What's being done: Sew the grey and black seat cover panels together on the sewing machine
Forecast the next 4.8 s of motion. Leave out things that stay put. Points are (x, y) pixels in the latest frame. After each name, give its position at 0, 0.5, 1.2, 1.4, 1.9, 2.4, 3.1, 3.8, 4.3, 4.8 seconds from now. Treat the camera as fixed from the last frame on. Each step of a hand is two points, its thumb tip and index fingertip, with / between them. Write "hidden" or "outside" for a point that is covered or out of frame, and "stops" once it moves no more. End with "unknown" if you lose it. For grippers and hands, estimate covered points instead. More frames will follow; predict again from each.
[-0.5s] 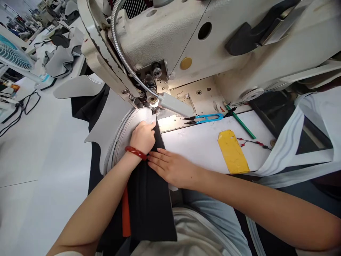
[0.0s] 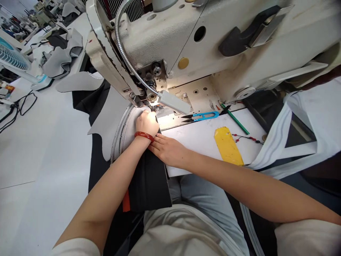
grey fabric panel: (124, 128) (123, 131) (129, 134) (130, 133) (132, 125) (131, 121) (134, 116) (137, 116) (136, 112) (136, 113)
black panel with orange stripe: (140, 176) (134, 169) (120, 182) (120, 179) (115, 154) (110, 149) (112, 143) (116, 140) (116, 135) (112, 135)
left hand: (153, 117)/(155, 116) (119, 150)/(113, 152) (146, 141)/(147, 128) (147, 142)/(154, 133) (150, 128)/(153, 125) (155, 134)/(153, 130) (152, 127)/(153, 125) (152, 131)/(155, 128) (152, 122)/(155, 121) (158, 132)/(166, 122)
right hand: (152, 150)/(147, 145) (159, 163)/(146, 145) (160, 174)/(150, 169) (160, 171)/(152, 164) (154, 152)/(149, 148) (155, 147)/(160, 150) (164, 142)/(157, 139) (160, 149)/(157, 152) (164, 135)/(160, 141) (155, 170)/(149, 161)

